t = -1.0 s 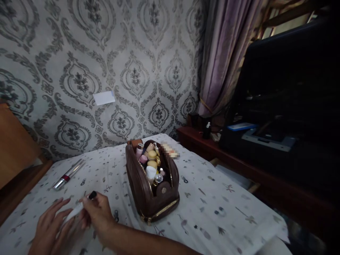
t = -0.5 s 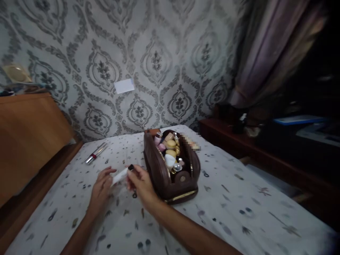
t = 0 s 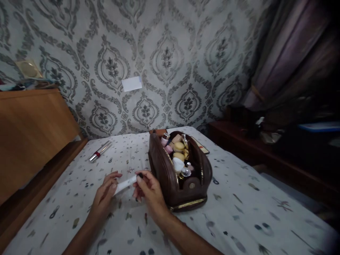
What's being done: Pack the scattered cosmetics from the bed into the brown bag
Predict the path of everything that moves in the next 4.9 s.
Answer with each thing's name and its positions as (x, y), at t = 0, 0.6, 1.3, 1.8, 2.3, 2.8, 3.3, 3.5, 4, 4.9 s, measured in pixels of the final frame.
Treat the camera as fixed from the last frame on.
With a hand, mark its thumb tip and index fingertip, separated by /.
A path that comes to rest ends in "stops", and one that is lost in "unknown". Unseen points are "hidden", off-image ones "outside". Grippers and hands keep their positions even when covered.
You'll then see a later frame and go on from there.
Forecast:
white tube with black cap: (126, 183) (137, 184) (187, 142) (192, 150) (192, 155) (191, 157) (189, 153) stops
left hand: (116, 182)/(118, 190) (115, 182)/(117, 193) (120, 188)/(122, 194) (121, 188)/(124, 194) (122, 191)/(125, 195) (123, 191)/(126, 196) (123, 190)/(126, 196) (122, 189)/(125, 194) (118, 184)/(119, 183) (112, 177)/(113, 177)
right hand: (137, 176)/(136, 175) (144, 172)/(147, 176) (181, 128)/(184, 132) (184, 142)/(187, 143) (183, 146)/(182, 144) (182, 150)/(179, 149) (185, 151)/(179, 146) (181, 150)/(177, 151) (108, 226)/(111, 228) (122, 186)/(122, 195)

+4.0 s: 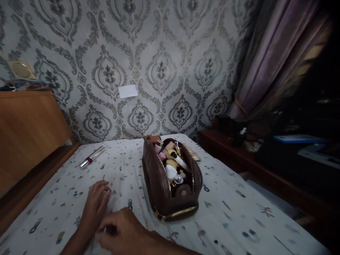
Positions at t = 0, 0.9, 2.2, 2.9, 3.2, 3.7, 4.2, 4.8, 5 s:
silver bottle with red band: (92, 157) (92, 157) (102, 181) (89, 234) (121, 233) (188, 191) (181, 185) (193, 171) (188, 167)
left hand: (109, 192)/(110, 192) (103, 186)/(104, 186) (83, 191)/(86, 186) (62, 190)/(78, 186) (90, 170)/(106, 169) (133, 146)/(144, 149) (144, 157)/(144, 152) (155, 156)/(156, 153) (154, 157)/(157, 153)
right hand: (96, 240)/(98, 243) (113, 195)/(112, 204) (126, 178)/(125, 178) (102, 227)/(100, 230) outside/(121, 214) (191, 228)/(179, 185) (174, 224)/(166, 184) (186, 199)/(177, 172) (185, 186)/(175, 165)

